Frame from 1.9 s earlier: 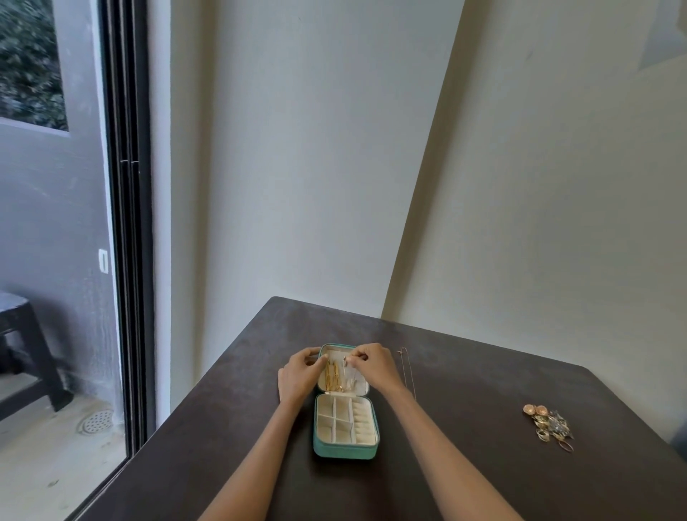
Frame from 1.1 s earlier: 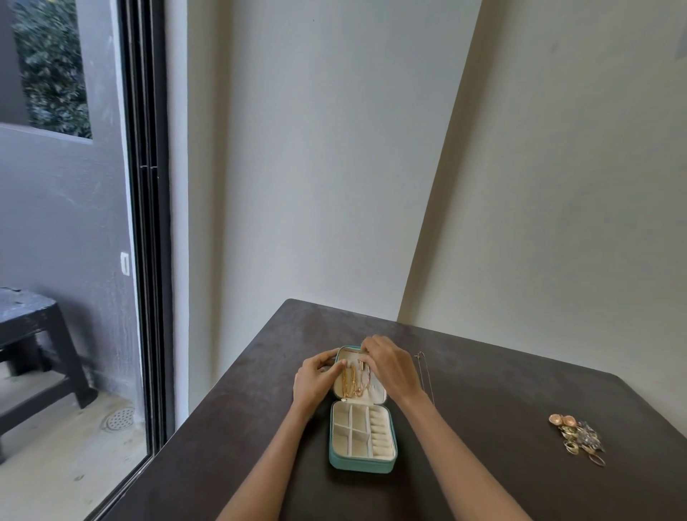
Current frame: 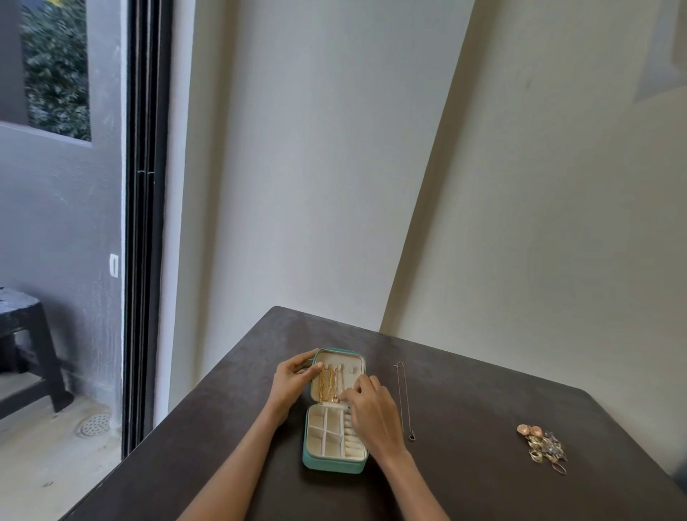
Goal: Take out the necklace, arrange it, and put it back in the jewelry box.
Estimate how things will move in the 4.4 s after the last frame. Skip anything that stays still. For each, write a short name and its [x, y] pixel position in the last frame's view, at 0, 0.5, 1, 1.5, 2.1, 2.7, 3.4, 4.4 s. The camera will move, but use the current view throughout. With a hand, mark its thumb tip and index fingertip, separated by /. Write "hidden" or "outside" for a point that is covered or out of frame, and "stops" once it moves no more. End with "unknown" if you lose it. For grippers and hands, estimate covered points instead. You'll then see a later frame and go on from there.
left hand: [322, 368]/[321, 353] [322, 368]/[321, 353] [321, 367]/[321, 354] [321, 367]/[321, 354] [320, 368]/[320, 357] [302, 357]/[315, 366] [397, 350]/[401, 358] [430, 334]/[439, 350]
right hand: [346, 412]/[341, 404] [347, 415]/[340, 408] [347, 416]/[337, 401] [355, 403]/[344, 409] [350, 414]/[337, 399] [363, 391]/[359, 376] [424, 380]/[414, 383] [435, 338]/[437, 344]

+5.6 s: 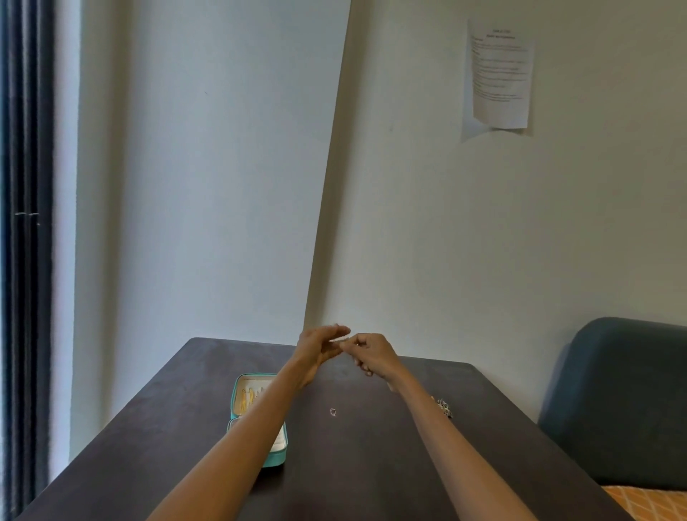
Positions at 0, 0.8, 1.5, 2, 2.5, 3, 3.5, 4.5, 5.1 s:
thin chain necklace with dark pendant: [335, 376] [351, 374] [345, 361] [350, 380] [355, 367] [355, 361] [340, 362] [335, 357] [334, 359]
left hand: [339, 329]/[348, 333] [343, 317]/[366, 331] [341, 327]/[348, 334] [352, 344]/[361, 377] [341, 337]/[355, 355] [330, 328]/[361, 341] [323, 330]/[346, 339] [327, 346]/[326, 340] [335, 343]/[335, 344]
right hand: [342, 342]/[342, 352] [364, 349]/[358, 356] [353, 360]/[350, 361] [368, 345]/[367, 346] [365, 361]/[366, 362] [366, 366]/[361, 367] [347, 357]/[345, 362] [338, 339]/[335, 346] [340, 345]/[336, 346]

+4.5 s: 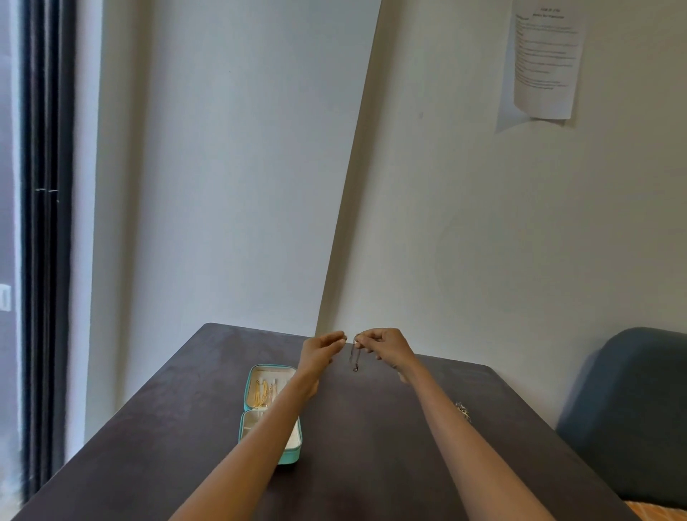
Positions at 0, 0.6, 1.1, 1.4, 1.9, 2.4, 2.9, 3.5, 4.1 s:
thin chain necklace with dark pendant: [354, 356] [353, 357] [334, 355] [326, 359] [301, 363] [288, 388] stops
left hand: [345, 342]/[344, 336] [355, 341]/[354, 341] [340, 337]/[340, 335] [327, 341]/[327, 338] [257, 366]/[246, 358] [255, 377]/[250, 371] [255, 379]/[254, 368] [255, 379]/[255, 365] [254, 379]/[253, 361]
right hand: [358, 336]/[354, 343] [360, 343]/[356, 344] [338, 345]/[336, 346] [330, 340]/[326, 345] [302, 356]/[298, 358] [292, 375]/[290, 379] [291, 365]/[289, 371] [287, 381]/[292, 374] [300, 379]/[294, 374]

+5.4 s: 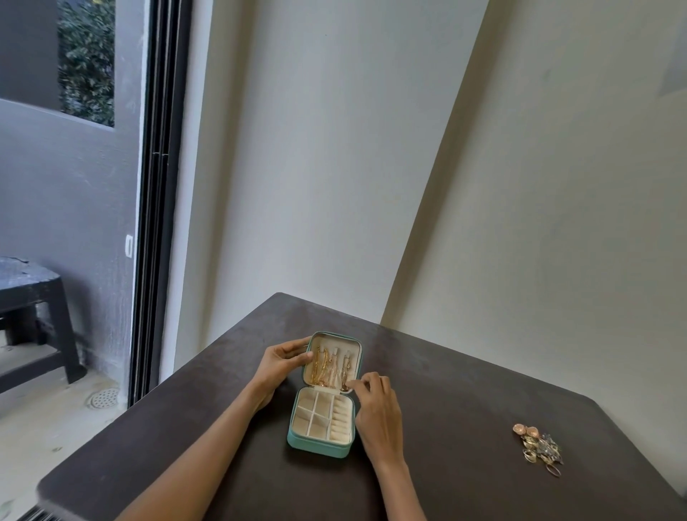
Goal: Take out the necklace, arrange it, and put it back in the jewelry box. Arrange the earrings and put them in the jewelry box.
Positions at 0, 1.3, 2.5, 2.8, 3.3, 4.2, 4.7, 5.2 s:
round rose-gold earring: [520, 430] [520, 430] [520, 430] [520, 430] [520, 430] [486, 390] [461, 382] [409, 351]
round rose-gold earring: [532, 432] [532, 432] [532, 432] [532, 432] [532, 432] [525, 401] [475, 398] [421, 364]
left hand: [313, 358]/[315, 340] [296, 348]/[305, 351] [446, 398]/[441, 384] [509, 448]/[508, 432] [515, 423]/[519, 411] [484, 392]/[495, 390] [463, 388]/[456, 381] [407, 357]/[409, 350]
right hand: [355, 408]/[348, 388] [355, 394]/[346, 385] [452, 417]/[446, 403] [567, 476]/[560, 461] [545, 422]/[546, 431] [519, 403]/[514, 390] [476, 399]/[474, 393] [421, 366]/[420, 358]

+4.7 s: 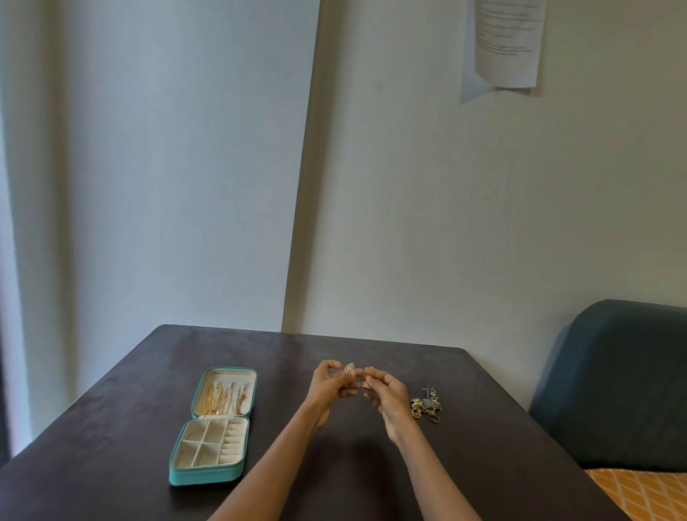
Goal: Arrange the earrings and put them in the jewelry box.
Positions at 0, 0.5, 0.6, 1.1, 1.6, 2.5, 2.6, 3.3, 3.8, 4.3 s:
round rose-gold earring: [350, 368] [295, 355] [259, 360] [193, 417] [194, 422] [194, 435] stops
round rose-gold earring: [363, 379] [309, 363] [283, 364] [225, 404] [209, 420] [204, 427] [204, 426] [205, 428] stops
left hand: [352, 374]/[347, 369] [295, 361]/[297, 354] [261, 367]/[263, 359] [202, 421]/[196, 414] [196, 426]/[201, 412] [194, 425]/[195, 417] [195, 425]/[195, 414] [191, 427]/[202, 422] [191, 419]/[200, 415] [193, 407]/[208, 404]
right hand: [365, 379]/[363, 374] [311, 365]/[309, 358] [285, 367]/[284, 360] [224, 404]/[225, 398] [217, 406]/[218, 406] [210, 418]/[207, 415] [219, 416]/[210, 412] [223, 414]/[220, 408] [206, 429]/[218, 410] [226, 409]/[228, 398]

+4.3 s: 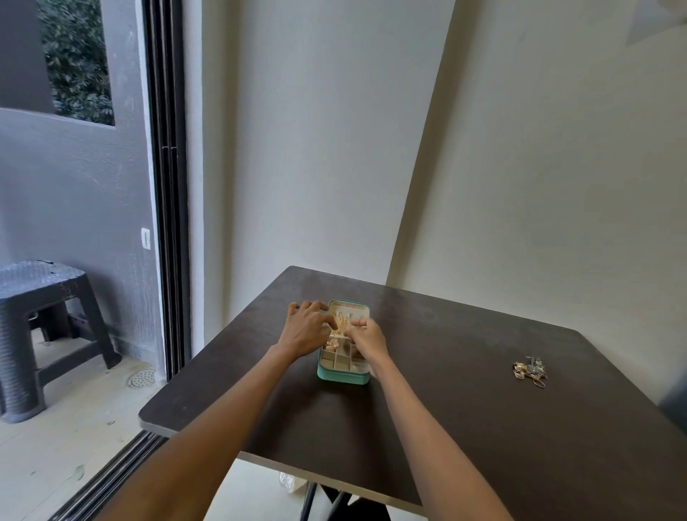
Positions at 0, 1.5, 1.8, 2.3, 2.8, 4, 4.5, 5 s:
gold earring: [520, 368] [510, 361] [514, 354] hidden hidden [507, 362] [507, 362] hidden
ornate silver earring: [534, 372] [534, 372] [534, 372] [535, 366] [534, 360] [518, 380] [538, 361] [492, 336]
left hand: [330, 323]/[339, 324] [501, 358]/[508, 355] [506, 352]/[511, 342] [518, 355]/[519, 345] [532, 363]/[536, 359] [501, 363]/[505, 351] [495, 362]/[498, 350] [488, 335]/[487, 329]
right hand: [352, 330]/[353, 323] [539, 374]/[538, 367] [540, 375]/[539, 362] [537, 368]/[530, 358] [537, 364]/[532, 358] [524, 381]/[524, 379] [537, 357]/[531, 351] [490, 332]/[489, 330]

